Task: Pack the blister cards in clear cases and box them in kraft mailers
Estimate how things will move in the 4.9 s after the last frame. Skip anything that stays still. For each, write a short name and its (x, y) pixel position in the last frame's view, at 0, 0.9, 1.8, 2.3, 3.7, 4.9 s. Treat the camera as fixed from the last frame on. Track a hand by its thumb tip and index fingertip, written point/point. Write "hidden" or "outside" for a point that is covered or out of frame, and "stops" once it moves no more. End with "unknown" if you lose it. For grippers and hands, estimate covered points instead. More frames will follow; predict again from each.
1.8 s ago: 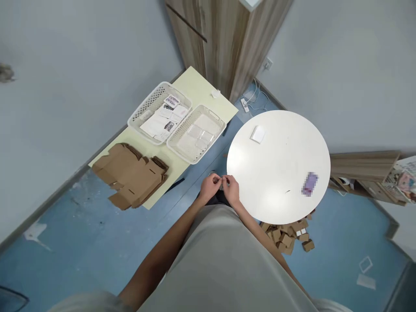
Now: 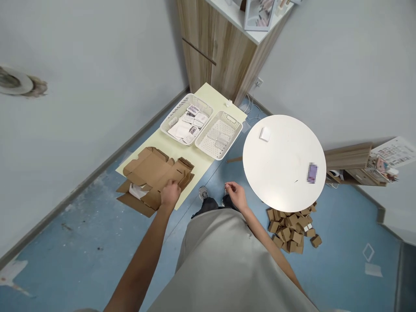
brown kraft mailer box: (156, 173) (246, 110) (285, 163) (282, 162) (282, 163) (286, 161)
left hand: (178, 185)/(178, 186) (236, 159)/(238, 142) (259, 176)/(265, 170) (259, 171)/(263, 167) (262, 168)/(261, 166) (272, 181)/(276, 162)
right hand: (227, 185)/(224, 186) (279, 163)/(270, 163) (282, 167)/(286, 164) (270, 171)/(279, 163) (268, 178)/(276, 165) (283, 181)/(280, 180)

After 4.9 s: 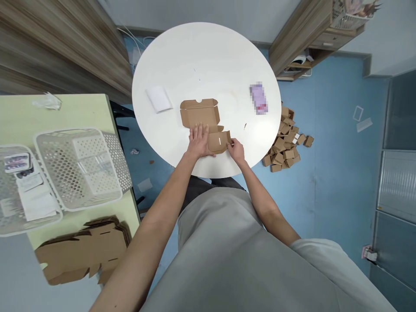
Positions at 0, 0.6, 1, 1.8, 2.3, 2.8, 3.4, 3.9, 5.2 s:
brown kraft mailer box: (205, 127) (206, 127) (205, 129) (206, 136) (206, 137) (204, 136) (201, 136) (202, 137) (209, 124)
left hand: (217, 153)/(207, 125) (213, 148)/(200, 124) (189, 127)/(187, 126) (188, 143)/(193, 136) (189, 146)/(189, 141) (193, 146)/(192, 142) (192, 149)/(191, 144) (196, 150)/(190, 143) (170, 103)/(149, 100)
right hand: (229, 143)/(227, 142) (230, 143)/(227, 144) (229, 143)/(228, 147) (230, 146)/(230, 150) (230, 145)/(227, 149) (216, 151)/(219, 145) (216, 152)/(217, 146) (221, 148)/(221, 148) (227, 149)/(227, 154)

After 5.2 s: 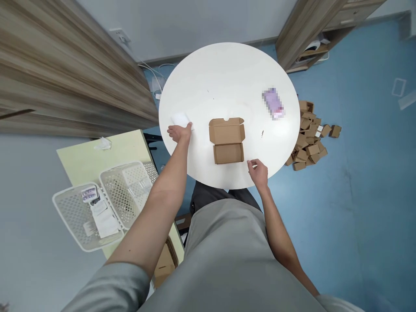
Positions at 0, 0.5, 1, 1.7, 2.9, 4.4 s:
brown kraft mailer box: (228, 142) (228, 142) (228, 142) (228, 142) (230, 144) (235, 169)
white wrapped packet: (181, 121) (196, 150) (231, 150) (228, 153) (229, 152) hidden
left hand: (190, 124)/(173, 125) (196, 153)/(186, 146) (227, 151)/(222, 146) (227, 152)/(225, 153) (214, 140)/(210, 138) (222, 176)/(220, 166)
right hand: (249, 161)/(249, 165) (238, 156)/(239, 154) (233, 147)/(235, 141) (231, 148)/(230, 147) unknown

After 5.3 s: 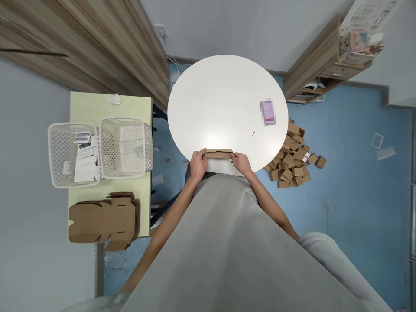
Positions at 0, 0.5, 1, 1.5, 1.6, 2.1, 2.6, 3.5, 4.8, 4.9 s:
brown kraft mailer box: (218, 154) (219, 154) (219, 153) (219, 152) (219, 152) (220, 152) (222, 154) (255, 185) hidden hidden
left hand: (204, 157)/(207, 148) (205, 156)/(208, 149) (206, 157)/(208, 150) (204, 154)/(203, 148) (204, 154)/(203, 148) (208, 160)/(209, 155) (215, 168)/(215, 161) (244, 192)/(241, 183) (317, 200)/(318, 199) (313, 197)/(313, 196)
right hand: (231, 154)/(230, 160) (234, 156)/(232, 157) (231, 153)/(231, 158) (232, 153)/(232, 151) (232, 153)/(232, 151) (235, 160)/(232, 155) (235, 162)/(234, 159) (266, 202)/(266, 197) (328, 200)/(319, 194) (324, 198)/(315, 192)

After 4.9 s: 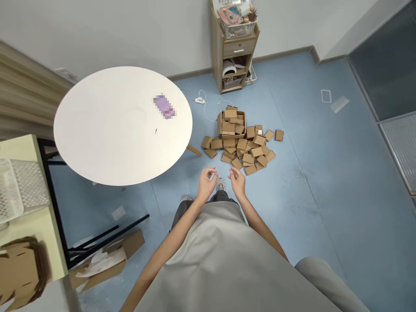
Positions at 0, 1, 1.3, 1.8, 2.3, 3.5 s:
clear hinged plastic case: hidden hidden hidden hidden (12, 200) outside
left hand: (216, 174)/(216, 173) (66, 213)/(70, 214) (25, 219)/(26, 221) (3, 215)/(2, 211) (26, 201)/(26, 189) outside
right hand: (230, 170)/(229, 168) (68, 207)/(79, 202) (16, 202)/(29, 198) outside/(13, 198) outside/(15, 198) outside

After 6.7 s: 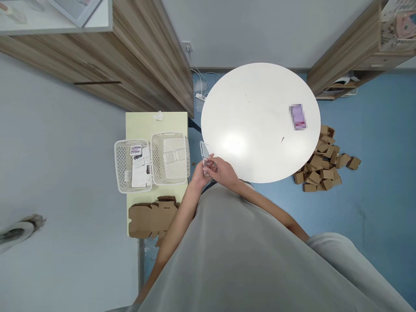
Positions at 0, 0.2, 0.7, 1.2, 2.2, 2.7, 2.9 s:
clear hinged plastic case: (206, 159) (214, 157) (221, 146) (220, 147) stops
white blister card: hidden hidden hidden hidden (137, 166) (125, 166) (134, 164)
left hand: (211, 157)/(214, 156) (214, 157)/(215, 154) (211, 156)/(207, 152) (175, 174)/(175, 171) (142, 162)/(130, 159) (125, 168)/(115, 162) (131, 169)/(120, 162)
right hand: (205, 168)/(205, 160) (215, 159)/(217, 155) (224, 145)/(225, 146) (219, 146)/(222, 148) (178, 178)/(187, 175) (174, 178)/(181, 175) (172, 177)/(177, 173)

